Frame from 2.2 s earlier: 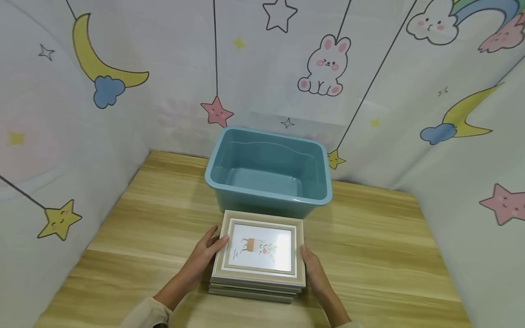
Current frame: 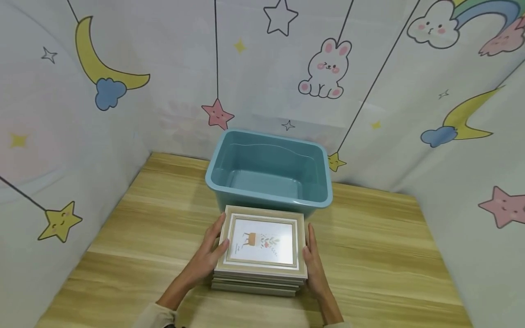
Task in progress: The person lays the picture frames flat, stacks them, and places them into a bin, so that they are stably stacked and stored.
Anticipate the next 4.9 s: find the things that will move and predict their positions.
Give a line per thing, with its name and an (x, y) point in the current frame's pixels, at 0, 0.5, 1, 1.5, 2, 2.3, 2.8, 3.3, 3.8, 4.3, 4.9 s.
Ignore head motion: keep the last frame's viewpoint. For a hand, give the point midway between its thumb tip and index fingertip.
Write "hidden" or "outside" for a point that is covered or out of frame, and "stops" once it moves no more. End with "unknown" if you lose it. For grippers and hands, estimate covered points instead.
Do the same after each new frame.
stack of picture frames: (261, 250) (261, 250) (262, 253) (268, 255) (277, 237) (283, 215) (291, 164) (285, 135) (277, 149) (272, 165) (271, 170)
left hand: (224, 225) (228, 227) (231, 230) (231, 229) (228, 205) (227, 180) (238, 125) (241, 103) (243, 121) (241, 138) (242, 144)
right hand: (302, 232) (297, 236) (297, 240) (307, 239) (328, 215) (341, 190) (353, 139) (332, 115) (311, 129) (299, 144) (300, 150)

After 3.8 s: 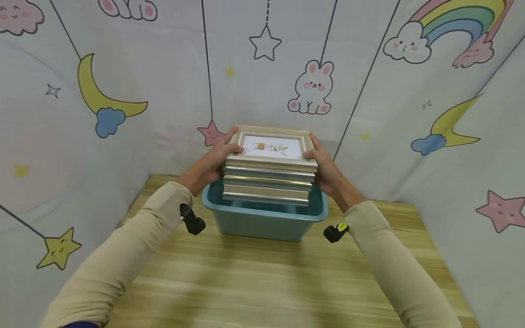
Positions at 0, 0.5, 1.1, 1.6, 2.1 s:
stack of picture frames: (270, 164) (266, 179) (266, 184) (265, 185) (264, 189)
left hand: (236, 139) (235, 155) (237, 161) stops
right hand: (302, 143) (292, 158) (293, 164) (291, 166) (293, 168)

